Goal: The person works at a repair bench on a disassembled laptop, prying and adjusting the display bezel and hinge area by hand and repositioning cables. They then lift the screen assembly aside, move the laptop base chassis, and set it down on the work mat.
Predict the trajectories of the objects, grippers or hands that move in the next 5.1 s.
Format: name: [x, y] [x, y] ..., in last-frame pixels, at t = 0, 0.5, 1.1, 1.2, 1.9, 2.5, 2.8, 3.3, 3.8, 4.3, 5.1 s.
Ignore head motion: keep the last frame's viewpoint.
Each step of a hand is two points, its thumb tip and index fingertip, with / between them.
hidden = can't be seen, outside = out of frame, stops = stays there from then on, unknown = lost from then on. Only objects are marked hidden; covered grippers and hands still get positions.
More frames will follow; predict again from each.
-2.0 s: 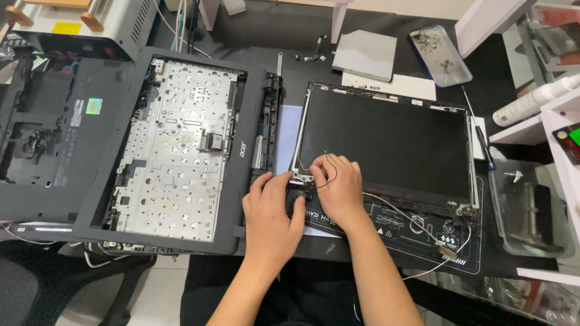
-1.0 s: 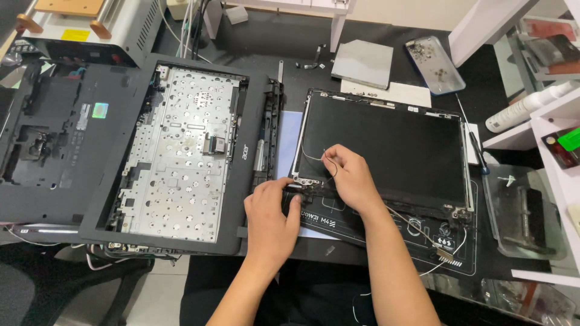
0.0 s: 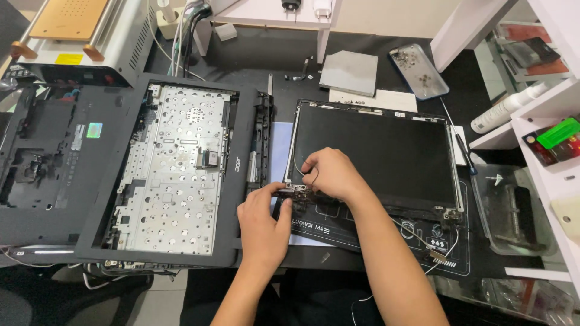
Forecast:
left hand: [289, 202]/[282, 186] [284, 201]/[279, 187] [284, 201]/[279, 187] [284, 200]/[279, 188] [290, 205]/[287, 187] [299, 207]/[290, 197] [294, 206]/[289, 196] [288, 195]/[282, 185] [287, 198]/[282, 184] [285, 198]/[282, 184] [280, 197]/[278, 185]
right hand: [306, 177]/[306, 172] [286, 168]/[301, 166] [295, 166]/[301, 165] [295, 165]/[301, 166] [339, 212]/[343, 199] [337, 181]/[336, 170] [309, 168]/[306, 164] [296, 199]/[297, 193] [292, 203]/[294, 195] [289, 206]/[293, 199] [293, 205]/[294, 193]

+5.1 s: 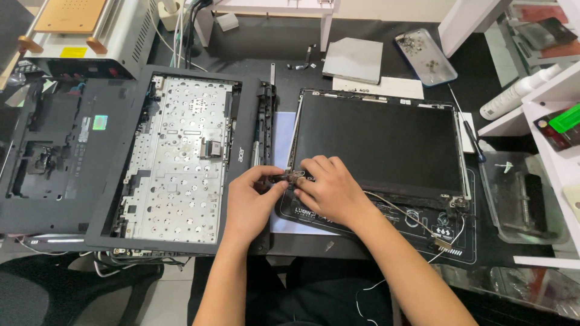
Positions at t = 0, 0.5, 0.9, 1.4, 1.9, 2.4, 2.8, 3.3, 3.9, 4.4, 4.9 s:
left hand: [284, 185]/[281, 173] [286, 188]/[283, 178] [283, 183]/[280, 171] [280, 184]/[280, 175] [285, 193]/[283, 181] [325, 238]/[331, 218] [327, 238]/[330, 218] [310, 226]/[315, 212] [302, 226]/[304, 216] [294, 223]/[294, 217] [308, 241]/[310, 219]
right hand: [297, 193]/[297, 181] [302, 202]/[304, 182] [298, 225]/[299, 207] [300, 246]/[302, 239] [307, 258]/[312, 249] [346, 238]/[345, 226] [352, 230]/[352, 220] [338, 244]/[338, 237] [333, 243]/[335, 235] [331, 246]/[333, 237] [341, 246]/[345, 236]

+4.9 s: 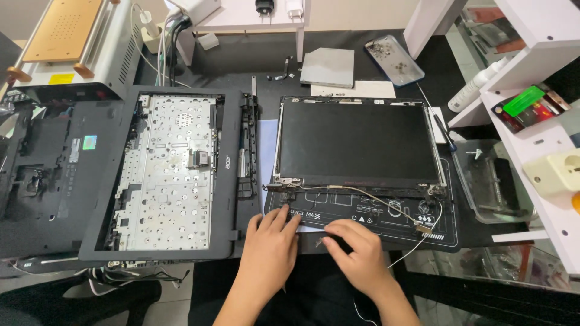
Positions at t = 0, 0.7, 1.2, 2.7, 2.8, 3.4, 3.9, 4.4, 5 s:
left hand: [295, 237]/[295, 217] [297, 157]/[279, 144] [306, 165]/[287, 143] [370, 247]/[365, 214] [370, 246]/[365, 213] [315, 151]/[286, 123] [314, 157]/[287, 124] [319, 161]/[292, 130] [317, 145]/[291, 132]
right hand: [326, 239]/[329, 230] [426, 163]/[441, 157] [442, 153]/[443, 150] [421, 127]/[431, 107] [421, 128]/[428, 107] [421, 128]/[426, 108] [420, 126]/[428, 106] [422, 125]/[427, 106] [418, 144]/[436, 138]

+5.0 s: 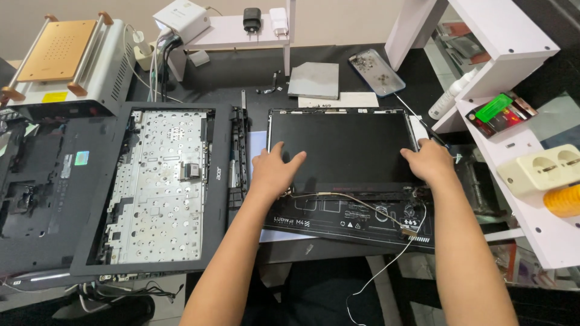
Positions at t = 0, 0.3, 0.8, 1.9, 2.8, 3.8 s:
laptop screen assembly with cables: [342, 152] [345, 151] [349, 141] [340, 136] [339, 163] [335, 197]
left hand: [304, 156]/[280, 144] [289, 140]/[276, 138] [274, 134]/[261, 129] [260, 133]/[277, 134] [250, 163]/[265, 162] [239, 211]/[256, 205]
right hand: [403, 153]/[421, 146] [414, 149]/[417, 145] [425, 140]/[422, 132] [432, 134]/[424, 124] [433, 153]/[424, 148] [450, 199]/[436, 195]

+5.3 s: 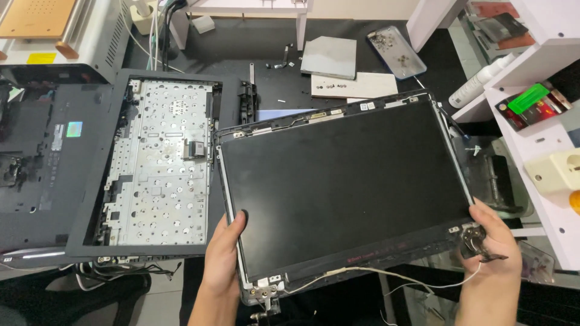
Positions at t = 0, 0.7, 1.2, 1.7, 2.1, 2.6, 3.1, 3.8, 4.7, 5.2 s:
laptop screen assembly with cables: [344, 189] [341, 189] [344, 219] [324, 209] [189, 166] [166, 172] [165, 165] [193, 169] [192, 169] [194, 176]
Acer bezel and metal keyboard plate stack: [156, 162] [156, 162] [156, 162] [156, 162] [156, 162] [156, 162] [156, 162] [117, 170] [128, 173] [126, 177]
left hand: [238, 213]/[256, 203] [238, 214]/[255, 202] [250, 238]/[264, 227] [229, 251]/[240, 234] [128, 256]/[135, 230] [141, 243]/[141, 225] [154, 246]/[185, 226] [89, 252]/[86, 248] [130, 242]/[95, 239] [30, 286]/[46, 265]
right hand: [481, 211]/[474, 204] [471, 207]/[457, 198] [460, 223]/[453, 226] [489, 214]/[454, 200] [335, 162]/[313, 154] [280, 130]/[273, 125] [234, 198]/[260, 161] [231, 185]/[252, 168] [240, 167]/[265, 166] [164, 100]/[182, 98]

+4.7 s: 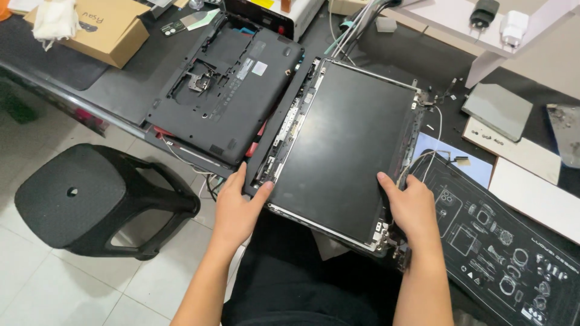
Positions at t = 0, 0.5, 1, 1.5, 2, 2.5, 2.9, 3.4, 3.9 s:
laptop screen assembly with cables: [343, 154] [347, 165] stops
black laptop base chassis stacked with red casing: [224, 88] [224, 88] [235, 97] [222, 103] [215, 105] [208, 107] [209, 108] [204, 117] [206, 117]
left hand: [270, 184]/[242, 164] [185, 170]/[194, 160] [187, 168]/[193, 164] [186, 149]/[186, 144] [197, 135]/[184, 136] [184, 141]/[176, 139] [186, 143]/[176, 142] [172, 148]/[162, 144] [170, 144]/[162, 141]
right hand: [381, 176]/[396, 187] [381, 90]/[387, 93] [278, 60]/[300, 55] [264, 71]/[286, 45] [254, 75]/[271, 57] [245, 70]/[276, 57] [250, 73]/[268, 45] [248, 79]/[271, 70] [243, 82]/[266, 76]

